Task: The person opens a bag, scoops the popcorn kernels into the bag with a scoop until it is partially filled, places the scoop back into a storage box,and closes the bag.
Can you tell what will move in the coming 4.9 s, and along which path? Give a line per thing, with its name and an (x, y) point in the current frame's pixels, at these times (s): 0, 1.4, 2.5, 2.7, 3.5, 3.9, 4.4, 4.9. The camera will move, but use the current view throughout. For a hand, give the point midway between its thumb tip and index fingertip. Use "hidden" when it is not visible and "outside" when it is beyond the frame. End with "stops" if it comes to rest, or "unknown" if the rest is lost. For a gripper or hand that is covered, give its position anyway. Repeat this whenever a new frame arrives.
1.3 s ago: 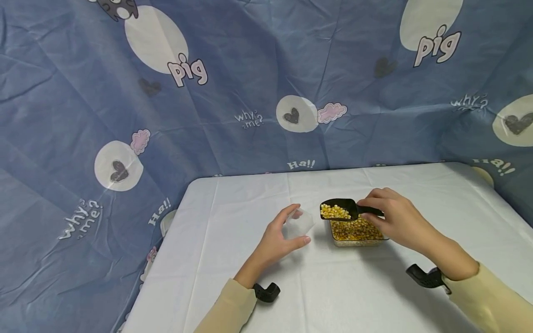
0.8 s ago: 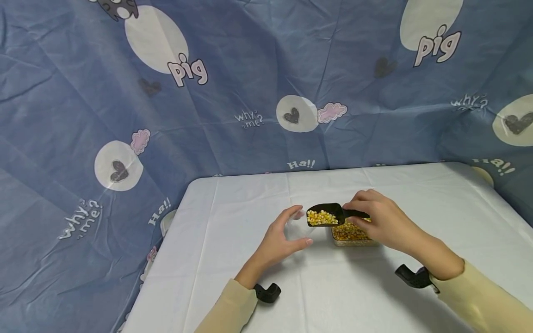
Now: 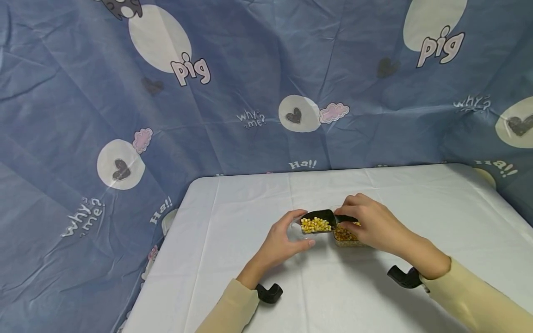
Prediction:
black plastic scoop: (326, 220) (310, 217) (305, 214) (305, 214) (303, 213) (307, 211) (317, 204) (328, 201)
left hand: (306, 225) (301, 221) (300, 217) (300, 216) (295, 213) stops
right hand: (333, 220) (318, 213) (316, 203) (315, 202) (316, 203) (318, 203) (328, 200) (339, 200)

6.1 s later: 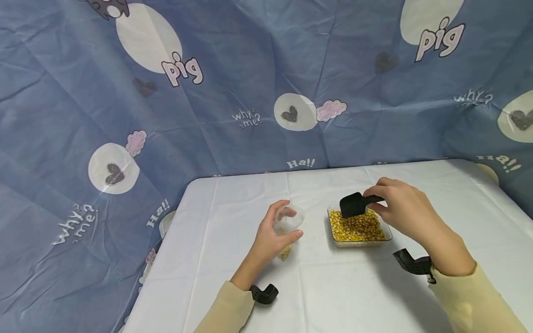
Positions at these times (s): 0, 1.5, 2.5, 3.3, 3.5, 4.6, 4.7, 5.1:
black plastic scoop: (358, 203) (380, 214) (383, 211) (377, 211) (373, 213) stops
right hand: (361, 203) (383, 210) (385, 204) (376, 205) (373, 206) stops

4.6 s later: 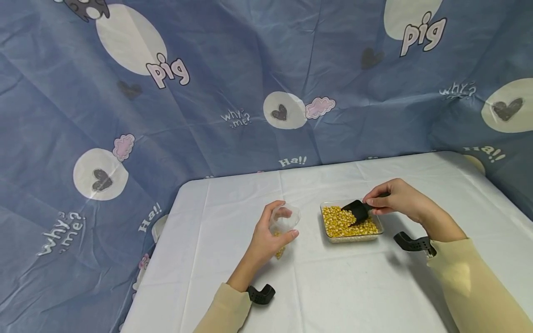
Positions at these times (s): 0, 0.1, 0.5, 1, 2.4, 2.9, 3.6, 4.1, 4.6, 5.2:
black plastic scoop: (361, 210) (361, 210) (363, 209) (362, 208) (350, 194) (344, 192) (324, 203) (313, 212) (308, 215) (305, 214)
right hand: (360, 203) (360, 203) (361, 202) (364, 200) (359, 187) (353, 186) (333, 196) (320, 204) (311, 208) (307, 211)

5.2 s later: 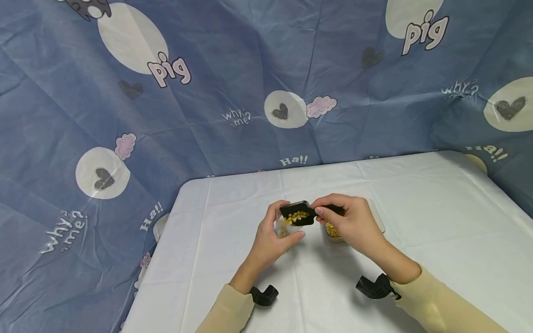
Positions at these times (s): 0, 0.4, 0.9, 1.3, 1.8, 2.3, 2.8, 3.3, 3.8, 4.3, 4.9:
black plastic scoop: (306, 213) (301, 214) (300, 214) (304, 217) (302, 214) (300, 212) (314, 200) (333, 200) (345, 200) (356, 203) (350, 213)
right hand: (308, 210) (303, 216) (301, 217) (306, 216) (306, 216) (305, 213) (319, 201) (336, 198) (347, 198) (357, 201) (351, 212)

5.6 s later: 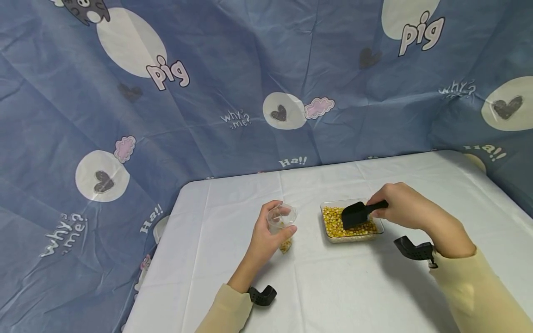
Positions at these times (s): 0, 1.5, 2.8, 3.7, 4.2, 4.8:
black plastic scoop: (361, 213) (369, 213) (363, 207) (360, 201) (352, 198) (329, 207)
left hand: (283, 214) (284, 214) (284, 214) (286, 215) (289, 217) (292, 219)
right hand: (363, 212) (370, 212) (365, 205) (363, 199) (356, 197) (333, 206)

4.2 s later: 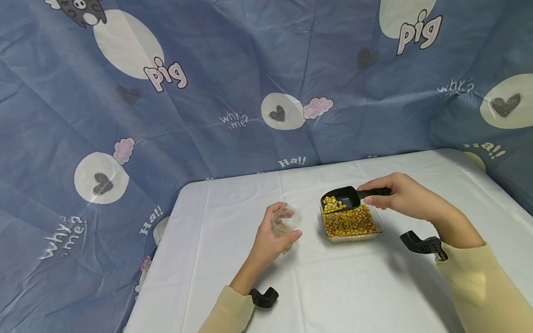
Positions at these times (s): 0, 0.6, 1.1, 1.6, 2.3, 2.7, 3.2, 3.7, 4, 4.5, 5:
black plastic scoop: (351, 198) (327, 207) (312, 215) (306, 217) (305, 214) (310, 204) (326, 200) (350, 206) (349, 215) (362, 214) (374, 211)
right hand: (355, 197) (331, 206) (317, 214) (313, 215) (313, 211) (316, 205) (332, 201) (354, 207) (354, 215) (369, 215) (389, 210)

